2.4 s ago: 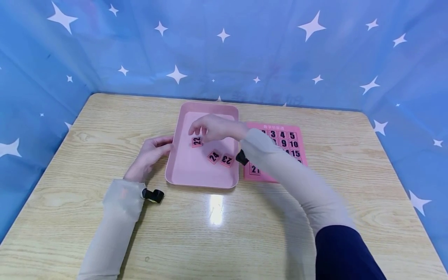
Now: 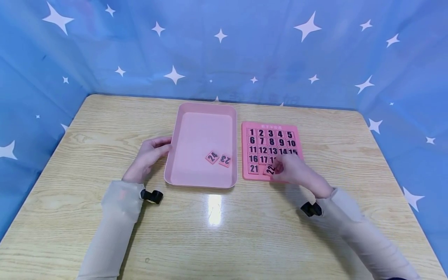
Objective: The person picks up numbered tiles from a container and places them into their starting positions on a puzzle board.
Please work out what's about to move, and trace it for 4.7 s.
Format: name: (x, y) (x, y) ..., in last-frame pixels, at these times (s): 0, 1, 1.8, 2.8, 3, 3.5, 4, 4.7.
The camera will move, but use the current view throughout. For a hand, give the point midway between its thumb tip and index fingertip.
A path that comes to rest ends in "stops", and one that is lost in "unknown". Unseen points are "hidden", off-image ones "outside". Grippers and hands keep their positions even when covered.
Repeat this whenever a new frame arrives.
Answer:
pink number 23 tile: (225, 160) (225, 160) (225, 160) (264, 160) (273, 167) (278, 171) stops
right hand: (279, 176) (272, 174) (231, 162) (270, 163) (279, 171) (284, 177) stops

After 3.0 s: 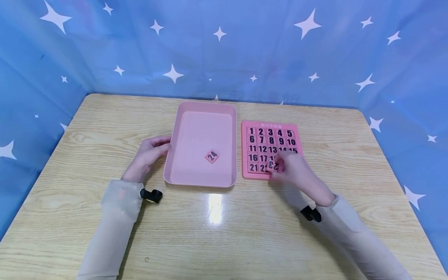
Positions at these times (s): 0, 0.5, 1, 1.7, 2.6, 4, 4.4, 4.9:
pink number 24 tile: (211, 156) (211, 156) (211, 156) (211, 156) (211, 156) (211, 156) (232, 151) (282, 168)
right hand: (279, 170) (284, 177) (287, 177) (286, 176) (283, 177) (219, 156) (240, 153) (289, 170)

